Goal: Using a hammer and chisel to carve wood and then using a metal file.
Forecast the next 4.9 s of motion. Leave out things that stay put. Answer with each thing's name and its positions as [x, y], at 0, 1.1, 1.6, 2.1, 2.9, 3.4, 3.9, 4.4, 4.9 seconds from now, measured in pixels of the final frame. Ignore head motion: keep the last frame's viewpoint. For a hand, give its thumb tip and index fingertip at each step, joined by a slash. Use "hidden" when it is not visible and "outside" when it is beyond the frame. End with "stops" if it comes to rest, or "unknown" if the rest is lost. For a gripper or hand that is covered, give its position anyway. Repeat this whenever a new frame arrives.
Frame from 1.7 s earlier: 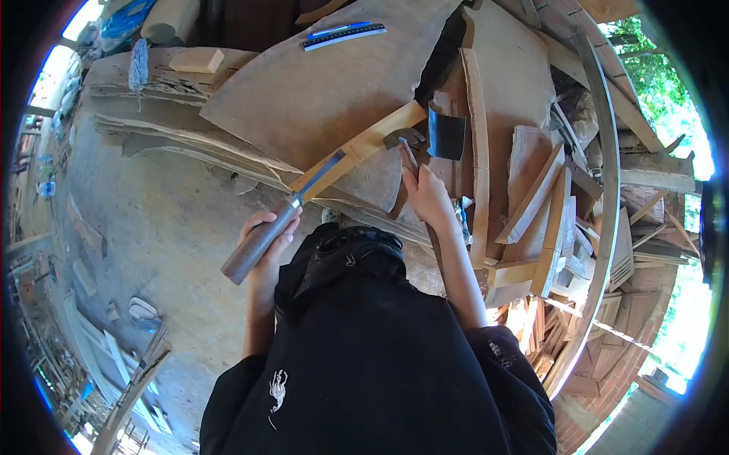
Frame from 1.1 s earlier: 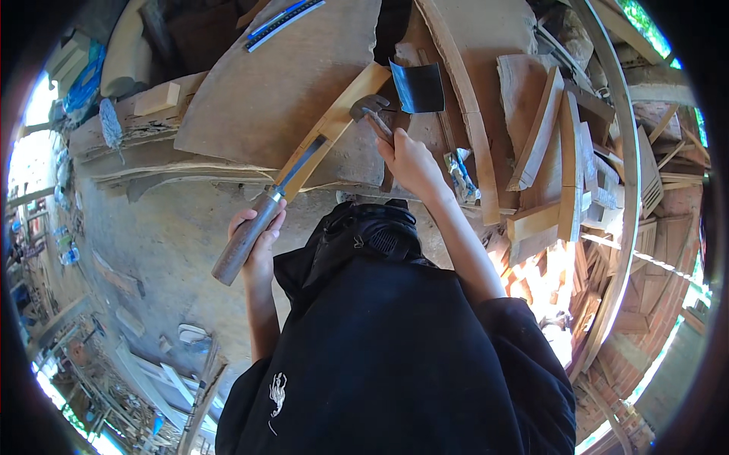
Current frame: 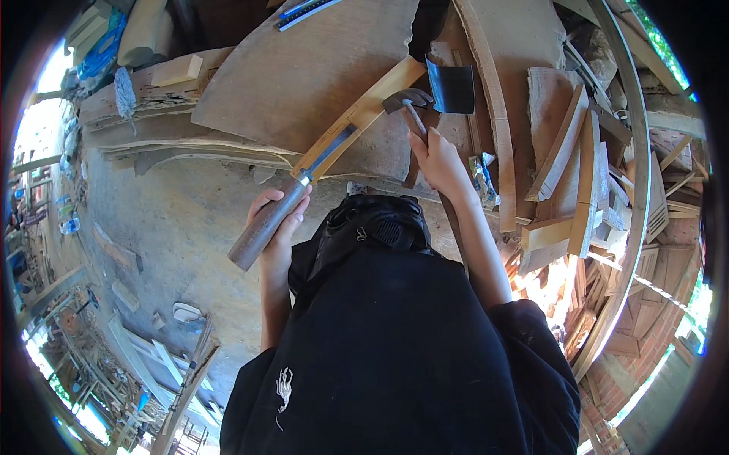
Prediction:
wood-handled chisel: [287, 202] [357, 43] [365, 40] [386, 54] [358, 73] [289, 74] [286, 72] [369, 60] [382, 66]
left hand: [297, 217]/[278, 191] [370, 85]/[340, 73] [371, 77]/[346, 64] [388, 84]/[371, 69] [369, 109]/[352, 82] [302, 74]/[294, 62] [298, 71]/[293, 58] [376, 95]/[359, 78] [382, 103]/[367, 80]

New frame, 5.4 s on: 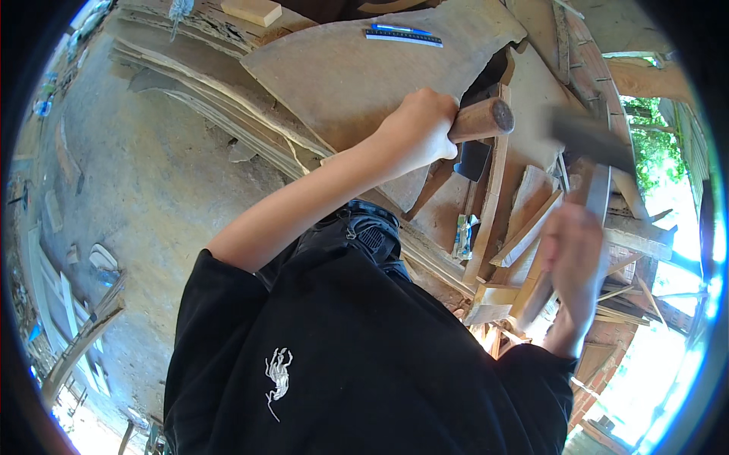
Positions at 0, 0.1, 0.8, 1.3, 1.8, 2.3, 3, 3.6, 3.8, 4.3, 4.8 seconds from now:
wood-handled chisel: [465, 125] [463, 129] [470, 140] [478, 143] [487, 137] [436, 90] [330, 96] [311, 183] [315, 188] [295, 203] [282, 164]
claw hammer: [575, 210] [562, 207] [564, 207] [639, 229] [593, 226] [474, 198] [442, 184] [436, 183] [436, 182] [450, 172] [453, 174]
curved yellow wooden plank: [333, 160] [333, 160] [333, 160] [333, 160] [333, 160] [333, 160] [333, 160] [333, 160] [333, 160] [333, 160] [391, 130]
left hand: [450, 150]/[450, 129] [448, 151]/[447, 130] [449, 156]/[449, 134] [472, 150]/[472, 139] [466, 141]/[467, 129] [448, 119]/[444, 116] [344, 88]/[337, 89] [330, 188]/[318, 166] [333, 193]/[321, 172] [313, 207]/[299, 187] [303, 164]/[287, 147]
right hand: [580, 221]/[568, 221] [575, 219]/[567, 225] [585, 200]/[575, 213] [615, 212]/[595, 222] [581, 220]/[569, 207] [469, 184]/[467, 196] [436, 171]/[439, 186] [431, 173]/[438, 186] [430, 172]/[437, 185] [444, 157]/[449, 169] [445, 165]/[453, 171]

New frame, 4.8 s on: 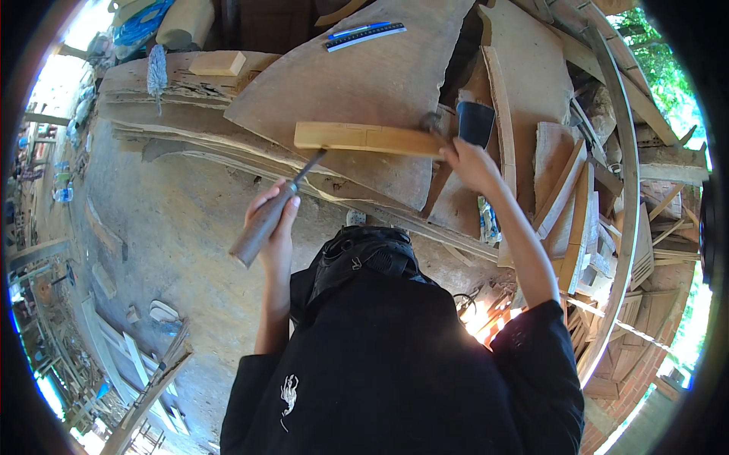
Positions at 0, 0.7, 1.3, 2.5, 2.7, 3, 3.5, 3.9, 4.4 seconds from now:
wood-handled chisel: [277, 205] [341, 139] [305, 215] [334, 181] [333, 183] [329, 183] [324, 173] stops
claw hammer: [456, 157] [395, 211] [482, 203] [451, 169] stops
curved yellow wooden plank: [370, 138] [395, 140] [388, 138] stops
dark blue curved metal plate: [475, 123] [457, 140] stops
left hand: [296, 198]/[275, 189] [365, 144]/[354, 127] [327, 215]/[308, 200] [344, 198]/[328, 177] [340, 201]/[325, 177] [333, 203]/[319, 176] [326, 198]/[314, 171] stops
right hand: [444, 150]/[456, 152] [385, 212]/[395, 212] [479, 181]/[474, 192] [443, 160]/[450, 172] stops

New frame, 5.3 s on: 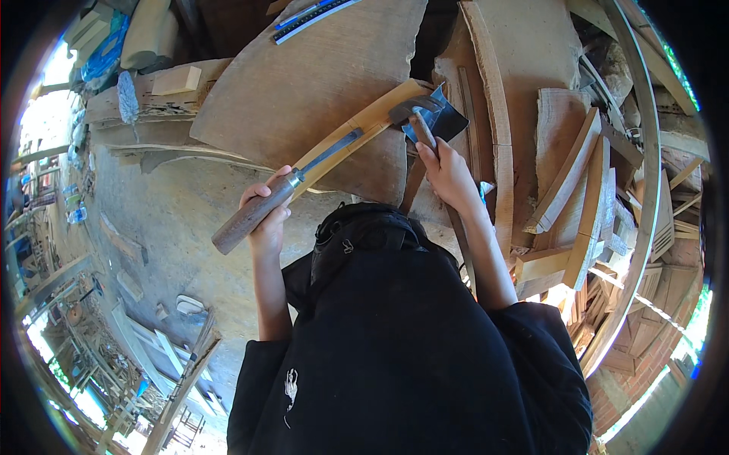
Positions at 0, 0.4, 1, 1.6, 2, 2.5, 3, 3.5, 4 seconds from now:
wood-handled chisel: [280, 190] [279, 190] [279, 189] [279, 190] [284, 172] [276, 165] [283, 194] [282, 187] [276, 173]
claw hammer: [431, 152] [431, 152] [431, 152] [430, 152] [443, 155] [490, 214] [482, 217] [536, 230] [554, 254]
left hand: [285, 212]/[267, 190] [287, 211]/[266, 189] [286, 210]/[265, 189] [286, 208]/[267, 187] [306, 176]/[295, 154] [302, 172]/[283, 153] [301, 203]/[275, 192] [294, 197]/[269, 185] [290, 183]/[269, 164]

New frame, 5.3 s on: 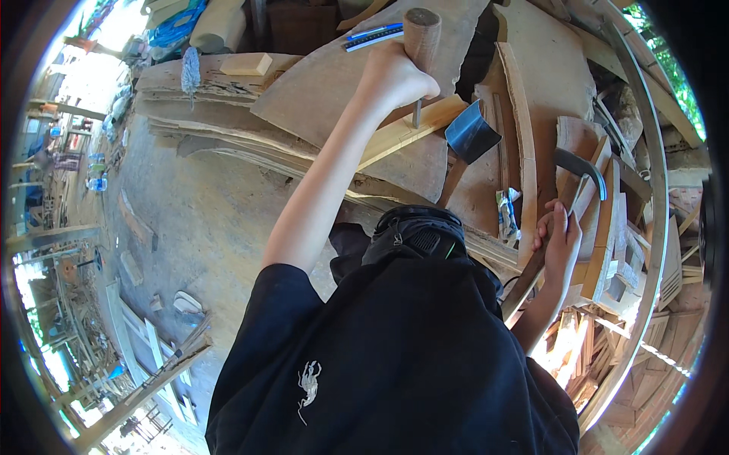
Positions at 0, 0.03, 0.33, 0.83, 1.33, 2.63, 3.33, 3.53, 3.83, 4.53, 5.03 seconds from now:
wood-handled chisel: [420, 63] [420, 61] [420, 59] [439, 58] [442, 65] [437, 74] [466, 190] [463, 189] [393, 92] [339, 122] [334, 154]
claw hammer: [564, 218] [564, 216] [567, 207] [620, 31] [552, 77] [660, 68] [481, 141] stops
left hand: [428, 93]/[422, 74] [428, 92]/[422, 73] [431, 86]/[418, 74] [443, 87]/[433, 76] [448, 84]/[437, 74] [442, 105]/[431, 86] [459, 191]/[475, 183] [454, 185]/[467, 174] [415, 116]/[413, 100] [366, 135]/[358, 119] [351, 161]/[332, 145]
right hand: [561, 202]/[547, 206] [561, 201]/[546, 206] [568, 187]/[555, 201] [583, 6]/[595, 65] [511, 55]/[545, 89] unknown

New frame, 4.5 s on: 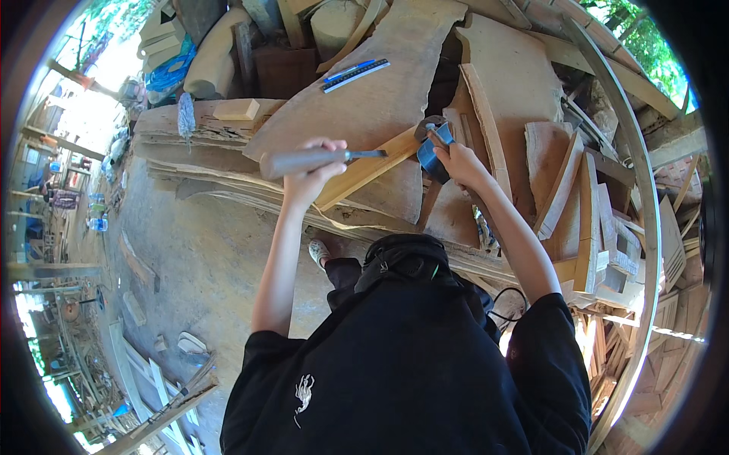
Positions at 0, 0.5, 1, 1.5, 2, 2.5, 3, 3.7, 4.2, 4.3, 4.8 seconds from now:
wood-handled chisel: [319, 158] [318, 187] [316, 165] [354, 110] [389, 98] [386, 87] [399, 84] [396, 84] [404, 88] [412, 85] [399, 87]
claw hammer: [452, 162] [451, 161] [451, 160] [500, 105] [537, 91] [544, 37] [556, 34] [471, 79] [484, 48] [565, 36] [480, 60]
left hand: [344, 168]/[335, 154] [334, 193]/[316, 179] [336, 171]/[323, 156] [372, 129]/[365, 117] [398, 121]/[388, 108] [393, 113]/[386, 100] [403, 116]/[393, 101] [404, 115]/[395, 100] [404, 116]/[399, 101] [411, 115]/[405, 101] [406, 115]/[398, 103]
right hand: [435, 148]/[451, 166] [435, 147]/[449, 165] [435, 148]/[450, 165] [482, 77]/[481, 95] [532, 63]/[520, 94] [522, 4]/[514, 38] [537, 3]/[525, 34] [456, 70]/[469, 84] [446, 15]/[471, 41] outside/[495, 3] [449, 23]/[472, 50]

